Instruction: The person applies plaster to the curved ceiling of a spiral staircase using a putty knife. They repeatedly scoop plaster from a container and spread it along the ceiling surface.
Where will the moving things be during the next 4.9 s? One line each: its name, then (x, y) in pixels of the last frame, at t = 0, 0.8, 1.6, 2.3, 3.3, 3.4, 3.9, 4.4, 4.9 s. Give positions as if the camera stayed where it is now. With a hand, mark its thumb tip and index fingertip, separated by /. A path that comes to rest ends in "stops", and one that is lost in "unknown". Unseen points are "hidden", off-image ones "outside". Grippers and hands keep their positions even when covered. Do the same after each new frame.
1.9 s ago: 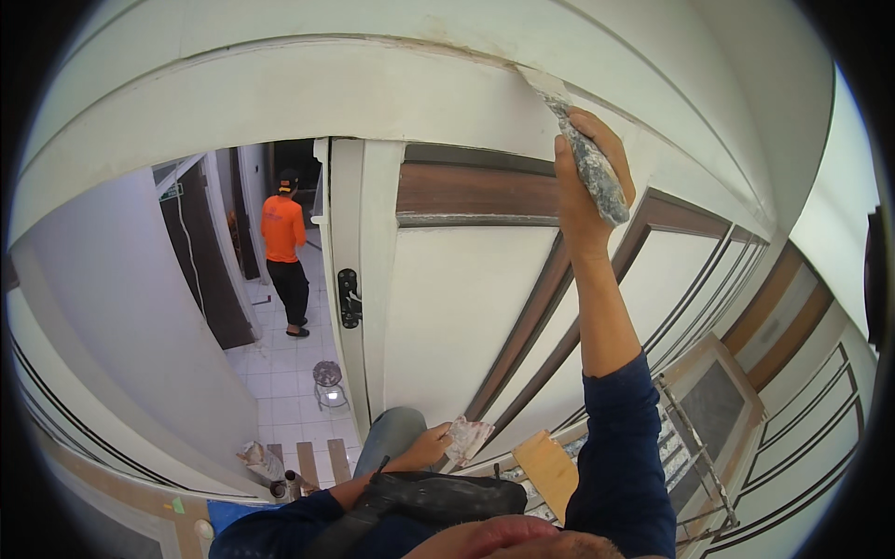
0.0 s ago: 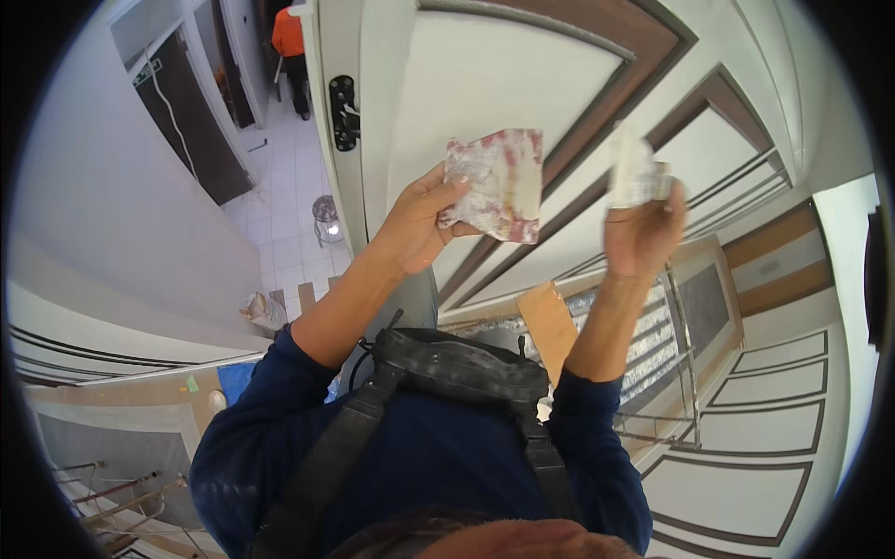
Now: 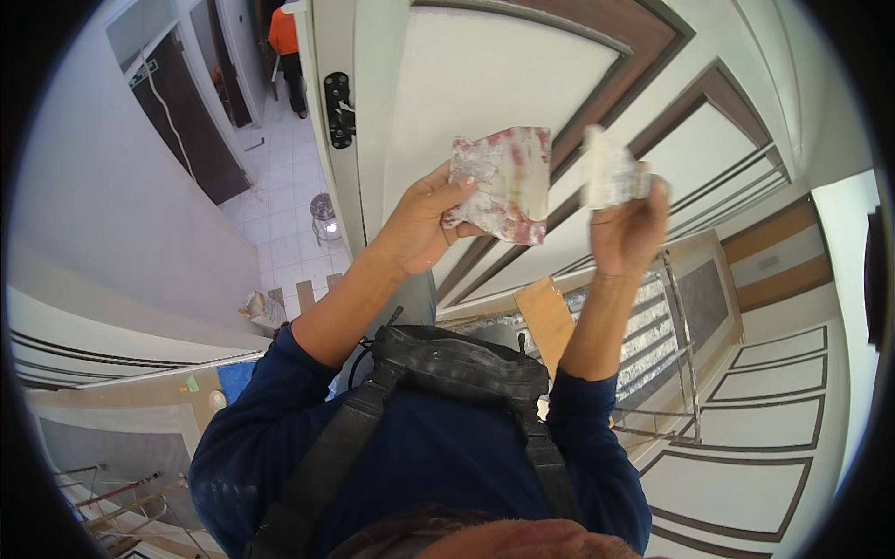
plaster-stained putty knife: (620, 177) (580, 211) (597, 237) (599, 230) (597, 219) (610, 204) hidden hidden outside
red and white plaster-smeared scraper card: (501, 184) (497, 199) (516, 202) (512, 159) (473, 130) (496, 154) (474, 274) stops
left hand: (468, 182)/(485, 168) (469, 193)/(484, 174) (483, 189)/(508, 190) (486, 186)/(494, 159) (459, 173)/(460, 138) (465, 186)/(470, 150) (456, 276)/(465, 263) (463, 280)/(472, 268) (462, 281)/(471, 266)
right hand: (663, 184)/(653, 166) (607, 210)/(599, 202) (580, 271)/(610, 270) (591, 261)/(609, 253) (589, 245)/(601, 235) (600, 233)/(611, 222) unknown

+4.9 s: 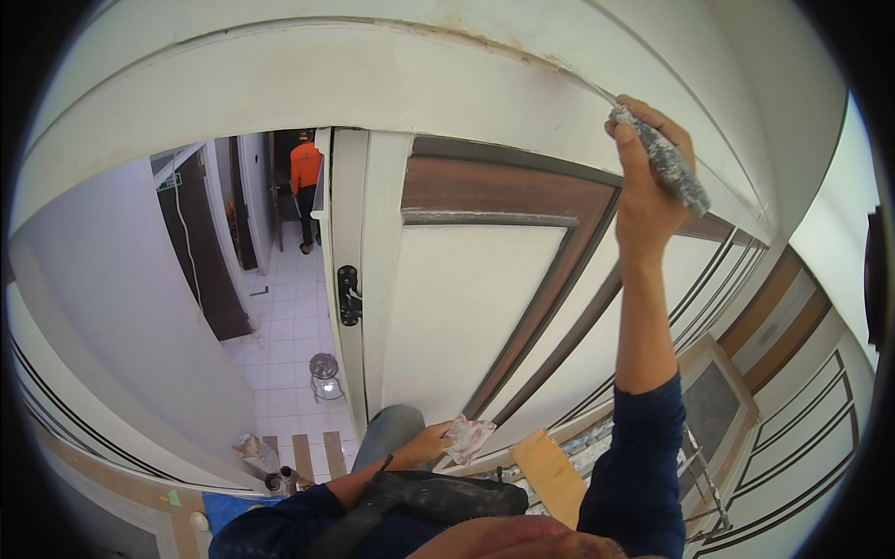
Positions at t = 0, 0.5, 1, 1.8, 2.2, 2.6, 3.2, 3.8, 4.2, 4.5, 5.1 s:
plaster-stained putty knife: (632, 127) (599, 117) (620, 99) (607, 98) (620, 72) (612, 37) (596, 83) (589, 37) (569, 24) (472, 98) (473, 70)
right hand: (623, 127)/(634, 112) (586, 117)/(594, 103) (607, 96)/(611, 84) (591, 99)/(596, 86) (610, 70)/(608, 59) (612, 31)/(605, 28) (575, 81)/(583, 70) (574, 32)/(577, 22) (552, 44)/(569, 16) (457, 114)/(465, 81) (472, 85)/(477, 57)

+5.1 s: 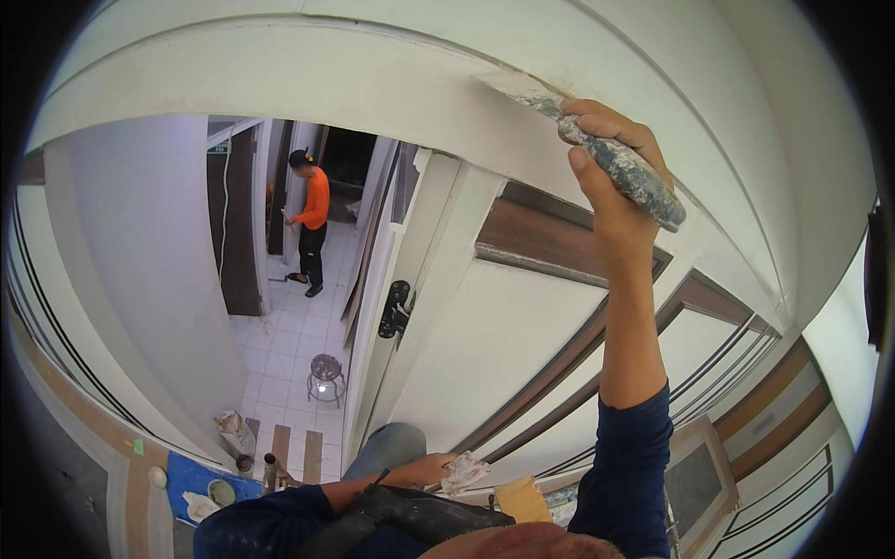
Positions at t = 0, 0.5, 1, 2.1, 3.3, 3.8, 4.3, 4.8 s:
plaster-stained putty knife: (580, 138) (645, 146) (647, 120) (604, 111) (632, 128) (637, 118) (640, 131) (640, 146)
right hand: (576, 151)/(587, 128) (647, 154)/(651, 135) (626, 124)/(641, 103) (588, 118)/(599, 92) (627, 148)/(627, 114) (629, 135)/(636, 106) (630, 142)/(635, 118) (624, 152)/(635, 127)

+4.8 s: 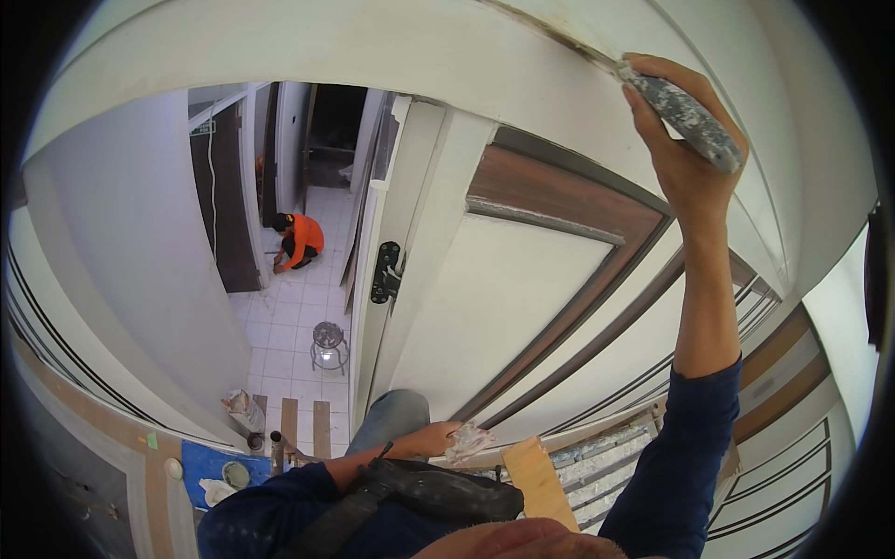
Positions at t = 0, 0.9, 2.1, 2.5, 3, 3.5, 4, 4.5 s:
plaster-stained putty knife: (647, 89) (701, 128) (687, 117) (703, 133) (693, 144) (715, 144) (697, 138) (709, 147)
right hand: (629, 96)/(641, 68) (685, 132)/(694, 110) (673, 121)/(678, 99) (691, 141)/(700, 117) (680, 149)/(693, 129) (707, 147)/(714, 131) (685, 146)/(691, 123) (699, 152)/(704, 131)

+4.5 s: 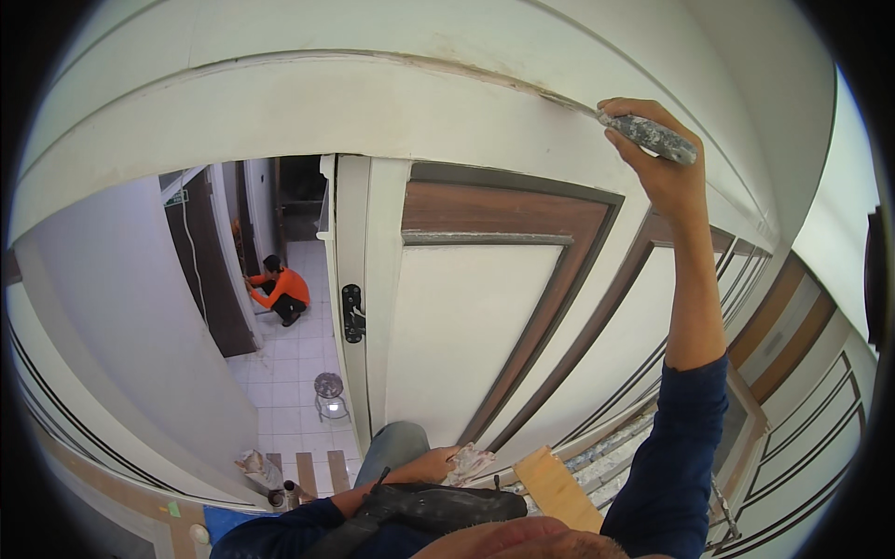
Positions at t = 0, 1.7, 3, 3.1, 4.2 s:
plaster-stained putty knife: (621, 124) outside (592, 470) (588, 484) (540, 546)
red and white plaster-smeared scraper card: (470, 463) (456, 461) (477, 386) (479, 397) (463, 409)
left hand: (453, 467)/(464, 451) (442, 457)/(449, 451) (460, 404)/(465, 392) (462, 409)/(467, 399) (443, 402)/(449, 404)
right hand: (612, 133)/(612, 111) outside (579, 487)/(589, 475) (577, 497)/(587, 485) (536, 540)/(549, 544)

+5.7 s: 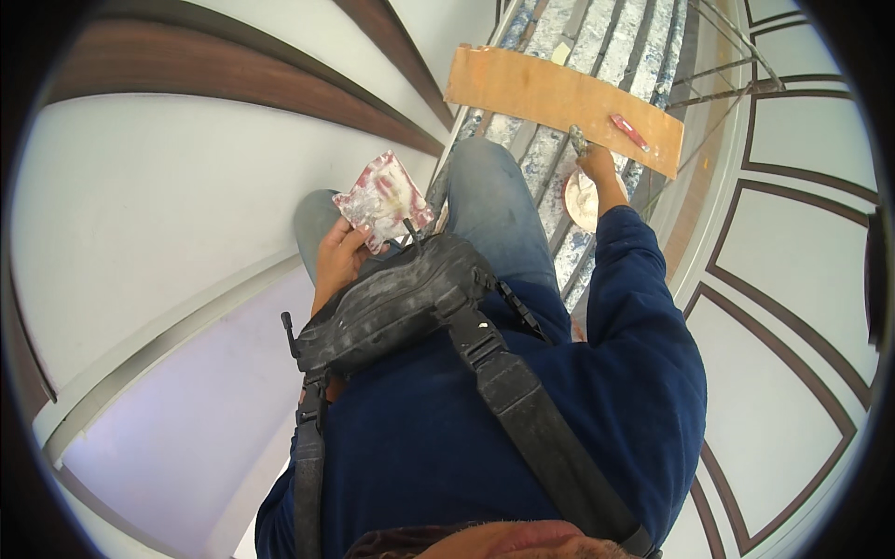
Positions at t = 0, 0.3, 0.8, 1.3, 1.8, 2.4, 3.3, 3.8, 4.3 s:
red and white plaster-smeared scraper card: (383, 201) (386, 194) (327, 185) hidden hidden hidden hidden hidden hidden
left hand: (363, 226)/(371, 210) (365, 218)/(372, 201) (366, 245)/(337, 228) (224, 293)/(234, 296) (374, 245)/(372, 215) (379, 240)/(373, 213) (379, 259)/(382, 234) (363, 257)/(369, 232) (376, 260)/(380, 238)
right hand: (578, 161)/(584, 156) (582, 159)/(593, 145) (352, 253)/(345, 194) unknown

